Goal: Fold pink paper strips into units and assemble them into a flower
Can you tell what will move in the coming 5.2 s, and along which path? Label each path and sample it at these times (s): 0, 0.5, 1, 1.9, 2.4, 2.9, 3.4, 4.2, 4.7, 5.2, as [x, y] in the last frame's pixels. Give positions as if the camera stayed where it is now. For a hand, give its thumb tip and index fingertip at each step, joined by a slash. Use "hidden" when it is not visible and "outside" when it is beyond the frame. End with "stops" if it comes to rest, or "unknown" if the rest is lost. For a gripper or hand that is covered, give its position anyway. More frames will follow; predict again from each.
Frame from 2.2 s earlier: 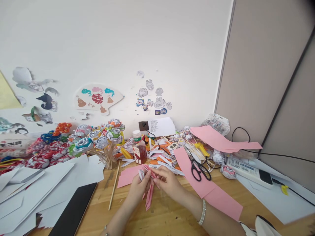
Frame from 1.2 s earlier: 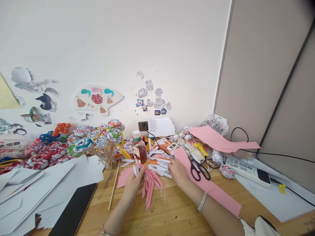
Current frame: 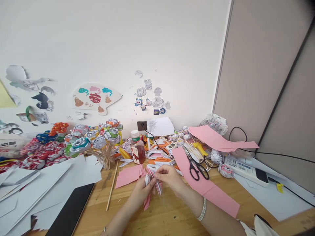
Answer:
bundle of folded white paper strips: [150, 178] [142, 172] [139, 171] [148, 176] [148, 176] [147, 176] [144, 175] [151, 183] [154, 183] [149, 179]
left hand: [158, 177]/[156, 188] [151, 170]/[146, 182] [149, 168]/[143, 180] [155, 175]/[152, 183] [155, 174]/[152, 188] [155, 174]/[151, 188] [154, 173]/[149, 189] [161, 182]/[159, 189] [161, 185]/[160, 192] [150, 170]/[156, 179]
right hand: [154, 174]/[156, 175] [160, 169]/[158, 170] [168, 169]/[161, 168] [156, 175]/[155, 176] [157, 175]/[154, 176] [156, 176]/[150, 177] [154, 177]/[150, 173] [154, 175]/[156, 181] [157, 171]/[159, 177] [157, 169]/[160, 178]

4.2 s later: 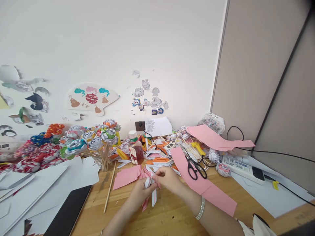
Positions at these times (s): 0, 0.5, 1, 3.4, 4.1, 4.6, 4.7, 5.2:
bundle of folded white paper strips: [149, 184] [152, 184] [147, 179] [151, 180] [145, 175] [140, 174] stops
folded white paper strip: hidden hidden hidden hidden hidden [159, 168] [154, 169] [150, 195]
left hand: [159, 182]/[157, 189] [159, 185]/[158, 192] [147, 170]/[154, 180] [156, 192]/[159, 178] [150, 176]/[151, 178] [147, 170]/[146, 176] [148, 169]/[148, 174] [149, 171]/[148, 175]
right hand: [152, 176]/[154, 181] [155, 171]/[157, 177] [155, 169]/[158, 178] [153, 180]/[153, 183] [156, 169]/[156, 166] [166, 167]/[161, 168] [159, 171]/[155, 169] [150, 177]/[148, 179]

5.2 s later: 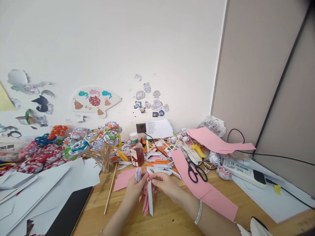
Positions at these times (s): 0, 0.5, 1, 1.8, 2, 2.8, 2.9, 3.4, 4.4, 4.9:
folded white paper strip: [150, 197] [150, 195] [153, 187] hidden hidden hidden hidden hidden hidden hidden
left hand: [149, 173]/[148, 177] [143, 171]/[145, 176] [150, 173]/[147, 180] [145, 170]/[141, 181] [145, 170]/[143, 180] [146, 169]/[145, 180] [146, 169]/[145, 180] [143, 169]/[145, 182] [142, 168]/[142, 179] [145, 170]/[142, 181]
right hand: [150, 179]/[148, 181] [152, 205]/[149, 196] [153, 181]/[151, 185] [163, 180]/[162, 182] [161, 175]/[159, 177] [153, 182]/[150, 184] [153, 182]/[149, 185] [152, 182]/[146, 179] [163, 174]/[160, 172] [161, 174]/[160, 176]

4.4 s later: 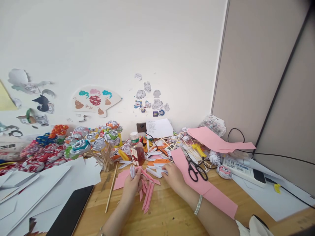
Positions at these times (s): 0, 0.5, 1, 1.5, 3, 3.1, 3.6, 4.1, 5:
left hand: [143, 167]/[143, 178] [146, 169]/[143, 179] [146, 169]/[144, 182] [144, 169]/[145, 180] [148, 169]/[146, 181] [147, 169]/[146, 179] [146, 168]/[145, 166] [146, 168]/[144, 166] [145, 168]/[141, 179]
right hand: [163, 172]/[160, 171] [162, 173]/[160, 175] [155, 177]/[149, 176] [156, 172]/[154, 168] [151, 183]/[149, 177] [150, 183]/[148, 177] [150, 182]/[148, 178] [150, 182]/[148, 177] [162, 173]/[159, 171]

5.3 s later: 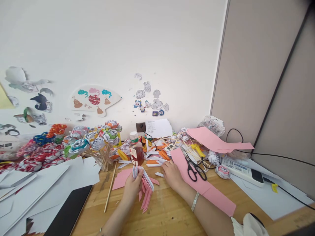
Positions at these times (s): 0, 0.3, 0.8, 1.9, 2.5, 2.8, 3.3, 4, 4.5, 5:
folded white paper strip: hidden hidden hidden [153, 172] [148, 169] [147, 177] hidden hidden hidden hidden
left hand: [145, 168]/[141, 178] [146, 169]/[143, 177] [147, 169]/[145, 177] [147, 170]/[144, 177] [145, 169]/[142, 177] [145, 169]/[141, 177] [147, 170]/[143, 179] [146, 169]/[147, 181] [146, 171]/[151, 171] unknown
right hand: [161, 170]/[160, 168] [160, 170]/[158, 164] [157, 173]/[154, 169] [160, 170]/[158, 171] [155, 174]/[148, 169] [151, 181]/[144, 180] [151, 178]/[145, 177] [152, 179]/[146, 173] [148, 183]/[141, 174] [154, 172]/[151, 170]

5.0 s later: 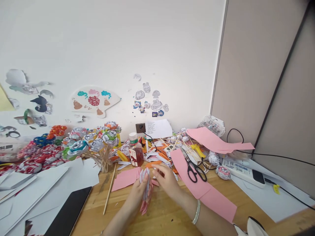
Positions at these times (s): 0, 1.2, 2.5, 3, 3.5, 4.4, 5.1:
bundle of folded white paper strips: hidden [150, 188] [151, 184] [151, 180] [154, 179] [153, 179] [152, 176]
right hand: [153, 173]/[150, 171] [152, 181]/[149, 183] [153, 175]/[151, 177] [154, 172]/[153, 175] [152, 174]/[154, 175] [155, 170]/[156, 171] [154, 170]/[153, 171]

